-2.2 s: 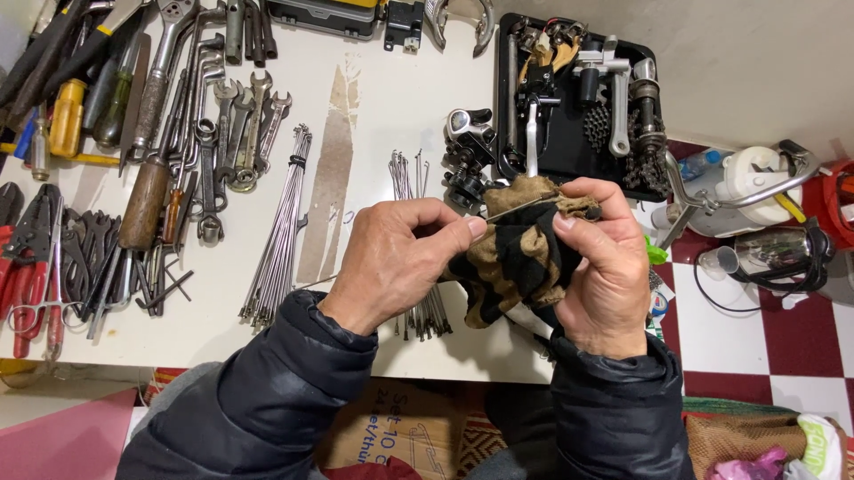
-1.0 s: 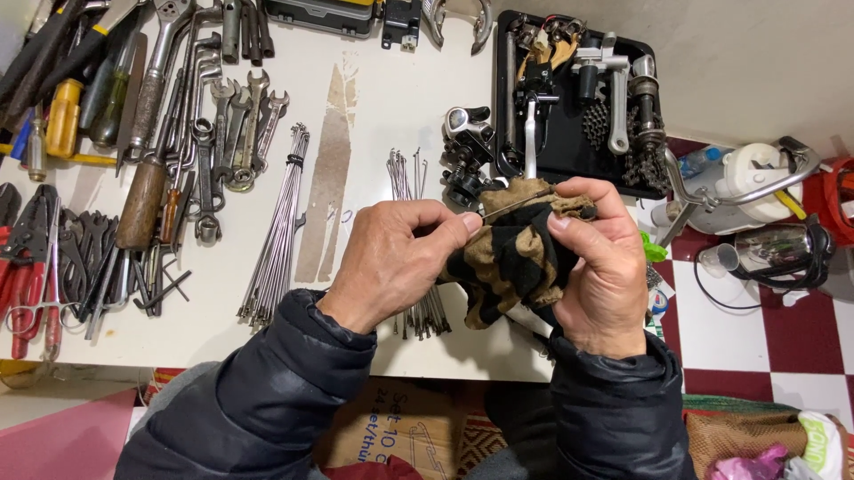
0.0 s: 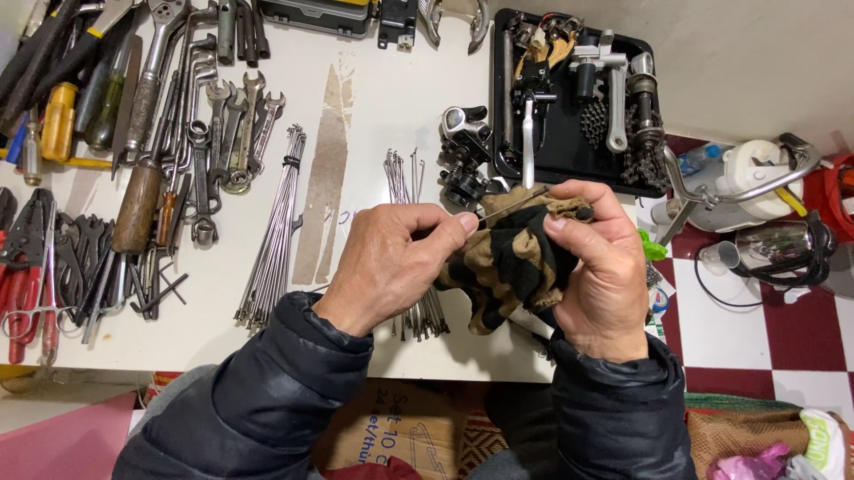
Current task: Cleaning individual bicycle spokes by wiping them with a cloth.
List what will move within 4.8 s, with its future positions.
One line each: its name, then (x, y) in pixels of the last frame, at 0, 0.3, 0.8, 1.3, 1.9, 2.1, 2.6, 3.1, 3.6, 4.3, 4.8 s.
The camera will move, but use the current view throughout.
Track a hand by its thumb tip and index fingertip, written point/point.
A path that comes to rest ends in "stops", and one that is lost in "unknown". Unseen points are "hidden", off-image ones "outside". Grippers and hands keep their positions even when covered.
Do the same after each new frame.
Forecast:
brown and black striped cloth: (510, 253) (513, 255) (505, 264) (505, 264) (504, 263) (504, 263) (503, 263) (513, 257) (533, 244) stops
thin metal bicycle spoke: (424, 243) (393, 235) (377, 221) (377, 222) (377, 226) (375, 226) (375, 227) (372, 165) (358, 235) (351, 217) (351, 217)
left hand: (466, 215)/(466, 249) (459, 218)/(448, 254) (452, 220)/(434, 255) (455, 222)/(437, 254) (457, 222)/(439, 251) (455, 223)/(438, 250) (457, 223)/(441, 248) (388, 161)/(397, 165) (365, 200)/(371, 204) (406, 228)/(381, 241) (391, 243)/(380, 254)
right hand: (549, 222)/(555, 191) (558, 224)/(563, 194) (556, 231)/(557, 200) (556, 231)/(558, 200) (555, 230)/(557, 199) (554, 231)/(555, 200) (552, 231)/(554, 199) (554, 219)/(559, 191) (576, 206)/(585, 183) stops

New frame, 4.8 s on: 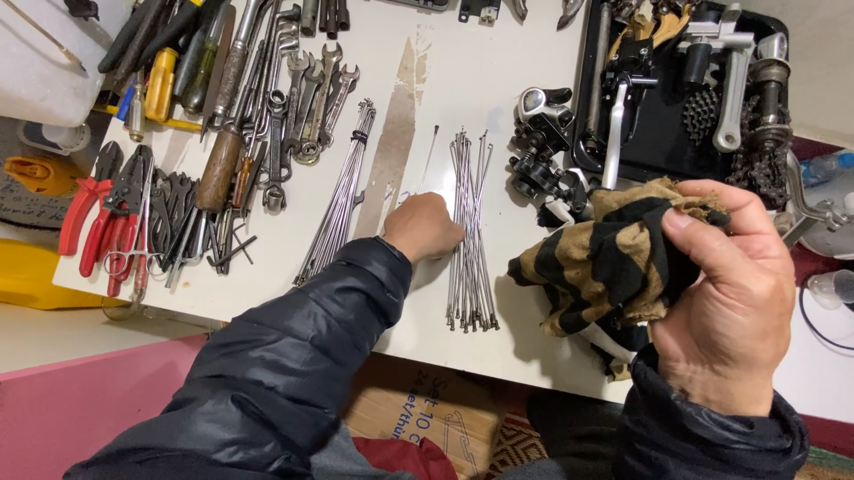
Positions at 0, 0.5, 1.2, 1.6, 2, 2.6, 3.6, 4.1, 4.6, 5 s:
brown and black striped cloth: (614, 255) (618, 246) (640, 244) (626, 232) (592, 240) (592, 237) (707, 222) (646, 223) (570, 238) (692, 206)
thin metal bicycle spoke: (455, 224) (461, 199) (478, 142) (545, 201) (647, 183) (666, 181) (687, 218) (665, 203) (668, 183) (672, 199)
left hand: (452, 230)/(439, 240) (460, 224)/(460, 228) (492, 157)/(482, 155) (545, 208)/(543, 204) (570, 243)/(581, 229) (569, 235)/(583, 229) (544, 257)/(558, 263) (538, 244)/(548, 238) (542, 231)/(556, 227) (541, 234)/(553, 244)
right hand: (672, 217)/(687, 190) (694, 200)/(705, 182) (748, 185)/(733, 184) (715, 184)/(704, 178) (635, 201)/(646, 167) (636, 201)/(652, 168) (807, 182)/(803, 164) (739, 178)/(755, 159) (613, 204)/(627, 168) (745, 175)/(753, 151)

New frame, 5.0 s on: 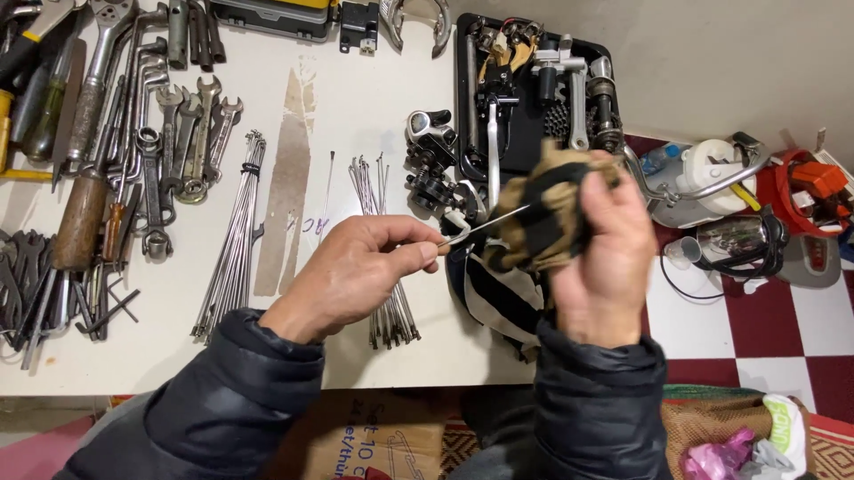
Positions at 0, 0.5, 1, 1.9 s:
brown and black striped cloth: (550, 208) (545, 214) (464, 228) (465, 239)
thin metal bicycle spoke: (528, 205) (534, 206) (525, 172) (519, 174)
left hand: (436, 249)/(448, 256) (430, 249)/(441, 260) (434, 229)/(455, 235) (431, 235)/(448, 236)
right hand: (580, 180)/(584, 160) (608, 172)/(613, 154) (496, 194)/(460, 196) (499, 187)/(491, 194)

